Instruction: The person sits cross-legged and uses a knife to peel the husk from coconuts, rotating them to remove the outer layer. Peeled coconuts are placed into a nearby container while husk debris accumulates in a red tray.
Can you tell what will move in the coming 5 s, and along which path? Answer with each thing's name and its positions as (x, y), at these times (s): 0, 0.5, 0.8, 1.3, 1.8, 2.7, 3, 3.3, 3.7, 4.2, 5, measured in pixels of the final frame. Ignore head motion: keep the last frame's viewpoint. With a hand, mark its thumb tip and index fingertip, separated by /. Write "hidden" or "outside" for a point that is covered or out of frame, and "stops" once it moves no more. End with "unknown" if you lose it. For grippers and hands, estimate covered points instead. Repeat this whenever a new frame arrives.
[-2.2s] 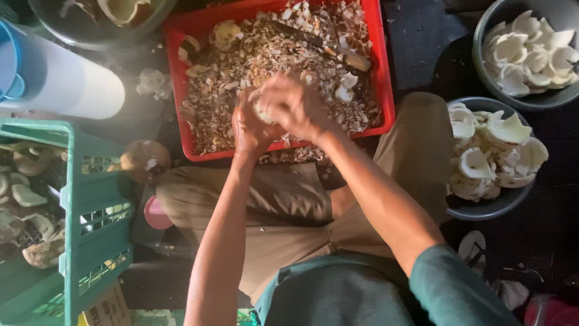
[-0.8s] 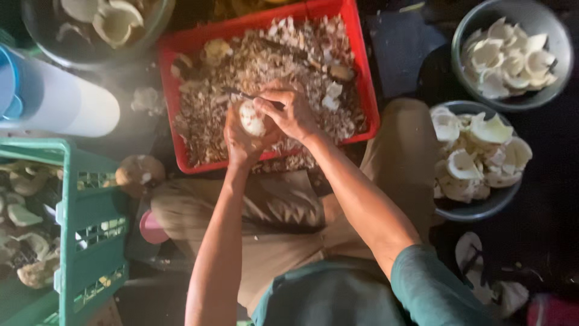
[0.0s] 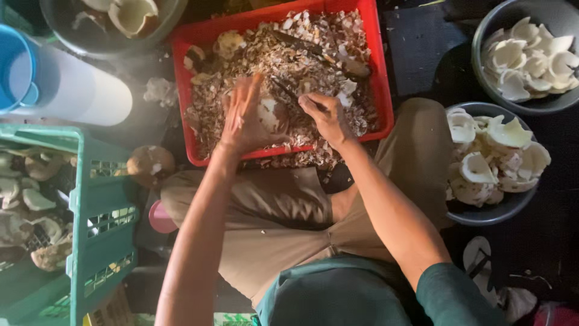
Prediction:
partly peeled whole coconut: (271, 116) (270, 113) (264, 115) (266, 115) (260, 116) (265, 111) (257, 112) (258, 110) (260, 112) (261, 109) (267, 115)
small peeling knife: (289, 91) (276, 91) (266, 92) (250, 93) hidden hidden hidden hidden (280, 87) (240, 93) (256, 93)
left hand: (285, 136)/(252, 79) (287, 116)/(264, 96) (286, 114)/(262, 95) (288, 120)/(258, 98) (266, 104)/(249, 96) (284, 118)/(254, 92) (280, 113)/(260, 97) (279, 109)/(254, 93) (280, 121)/(245, 92) (287, 117)/(259, 97) (279, 113)/(258, 96)
right hand: (301, 102)/(298, 101) (263, 98)/(265, 100) (268, 98)/(268, 96) (270, 101)/(268, 98) (268, 98)/(266, 98) (258, 104)/(259, 104) (259, 102)/(260, 102) (267, 100)/(264, 100) (280, 91)/(276, 88) (262, 98)/(261, 92) (256, 94)/(255, 92)

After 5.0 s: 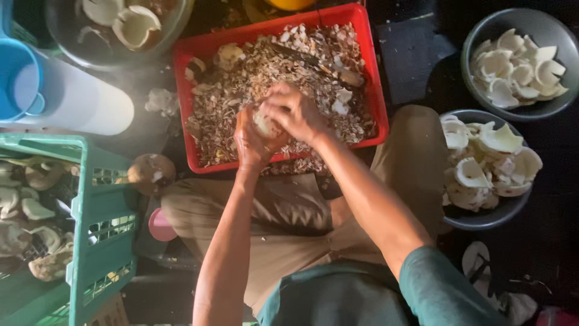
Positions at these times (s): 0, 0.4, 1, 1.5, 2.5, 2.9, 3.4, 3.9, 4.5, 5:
partly peeled whole coconut: (267, 124) (264, 124) (261, 105) (257, 123) (264, 121) (265, 128) (268, 126) (269, 124) (261, 128) (266, 122)
small peeling knife: (257, 102) (253, 105) (248, 108) (244, 111) (291, 98) (240, 112) (253, 113) (300, 101) hidden hidden
left hand: (279, 122)/(259, 105) (287, 126)/(253, 94) (278, 117)/(240, 94) (276, 121)/(238, 105) (286, 131)/(247, 96) (282, 119)/(255, 101) (286, 125)/(251, 107) (289, 139)/(254, 105) (290, 130)/(260, 106) (285, 129)/(258, 108)
right hand: (257, 103)/(256, 102) (266, 110)/(267, 106) (264, 105)/(264, 103) (258, 108)/(258, 109) (291, 104)/(288, 103) (264, 107)/(266, 108) (271, 113)/(272, 116) (294, 104)/(294, 103) (261, 113)/(264, 122) (270, 111)/(271, 111)

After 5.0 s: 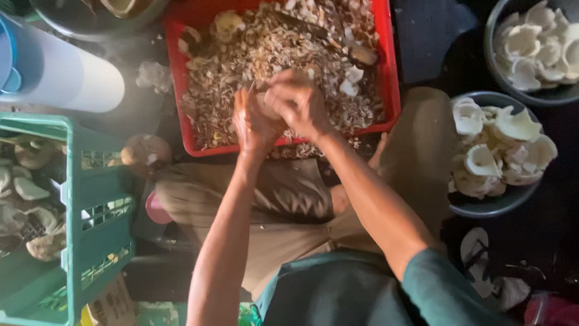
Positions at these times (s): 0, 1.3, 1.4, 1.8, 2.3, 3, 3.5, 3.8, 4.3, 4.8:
small peeling knife: hidden (238, 94) (262, 77) (261, 71) (269, 75) (252, 78) (272, 74) (258, 80) (250, 78) (292, 60)
left hand: (287, 114)/(258, 90) (283, 104)/(255, 85) (280, 105)/(250, 83) (283, 105)/(256, 88) (289, 111)/(257, 84) (278, 107)/(258, 88) (288, 107)/(257, 84) (284, 110)/(261, 88) (280, 107)/(257, 87) (280, 131)/(237, 77)
right hand: (271, 95)/(272, 94) (264, 98)/(263, 95) (271, 87)/(272, 81) (277, 83)/(275, 84) (270, 81)/(270, 81) (262, 86)/(267, 78) (282, 88)/(280, 79) (270, 93)/(269, 90) (262, 90)/(257, 82) (304, 72)/(297, 75)

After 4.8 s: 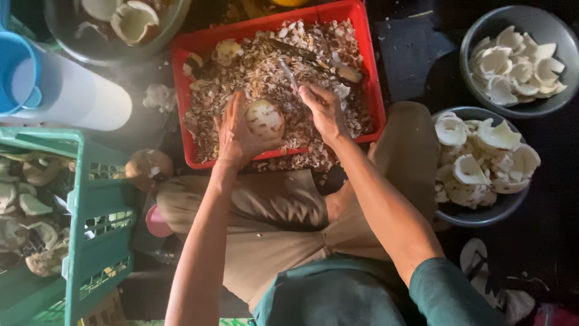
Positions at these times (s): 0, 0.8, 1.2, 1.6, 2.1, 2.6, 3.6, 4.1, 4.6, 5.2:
small peeling knife: (290, 77) (266, 86) (256, 99) (272, 87) (263, 91) (253, 95) (277, 90) (288, 88) (280, 103) (254, 95)
left hand: (279, 142)/(240, 91) (281, 123)/(255, 101) (281, 121)/(249, 96) (284, 132)/(254, 93) (286, 125)/(264, 99) (288, 120)/(267, 103) (294, 128)/(265, 105) (288, 142)/(247, 98) (289, 132)/(256, 98) (288, 123)/(257, 99)
right hand: (301, 87)/(295, 90) (271, 103)/(271, 102) (271, 103)/(269, 104) (287, 99)/(286, 97) (256, 104)/(257, 105) (265, 110)/(263, 105) (263, 103)/(264, 102) (297, 100)/(295, 98) (295, 108)/(293, 107) (263, 106)/(264, 110)

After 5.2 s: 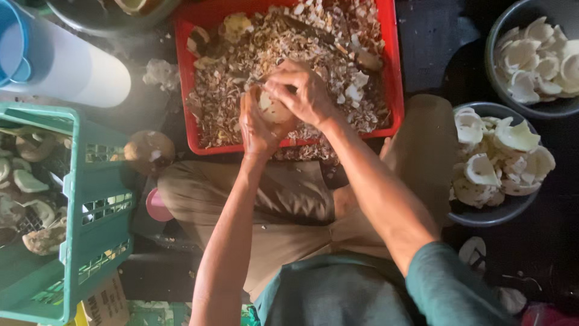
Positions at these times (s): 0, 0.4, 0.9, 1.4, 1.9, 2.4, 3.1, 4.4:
small peeling knife: (259, 83) (263, 78) (273, 81) (286, 79) (283, 82) (289, 72) hidden (268, 88)
left hand: (293, 116)/(261, 88) (290, 113)/(262, 91) (295, 116)/(264, 93) (296, 115)/(261, 92) (294, 114)/(261, 93) (288, 126)/(253, 75) (292, 116)/(264, 89) (294, 123)/(268, 91)
right hand: (268, 96)/(269, 100) (277, 92)/(277, 90) (283, 95)/(281, 93) (291, 94)/(287, 88) (292, 95)/(289, 92) (302, 88)/(297, 83) (273, 92)/(272, 96) (270, 94)/(268, 94)

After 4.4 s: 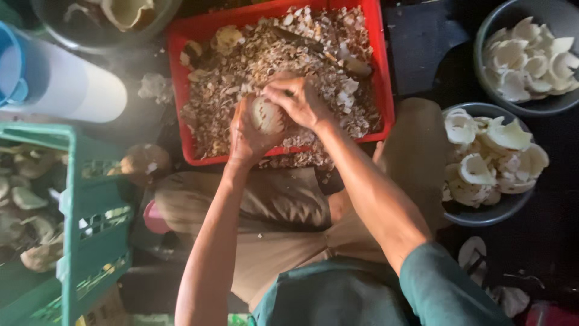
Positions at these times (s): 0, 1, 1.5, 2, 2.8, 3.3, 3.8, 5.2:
small peeling knife: (259, 92) (260, 76) (275, 74) (246, 95) (273, 91) (246, 96) (249, 90) (275, 84)
left hand: (286, 126)/(259, 95) (289, 119)/(260, 93) (285, 124)/(237, 90) (288, 118)/(260, 92) (286, 114)/(244, 85) (287, 116)/(249, 90) (286, 112)/(249, 88) (289, 115)/(258, 93)
right hand: (261, 98)/(259, 98) (268, 92)/(267, 87) (291, 85)/(284, 82) (261, 91)/(257, 89) (288, 94)/(283, 85) (269, 97)/(267, 91) (272, 99)/(269, 93) (284, 94)/(276, 93)

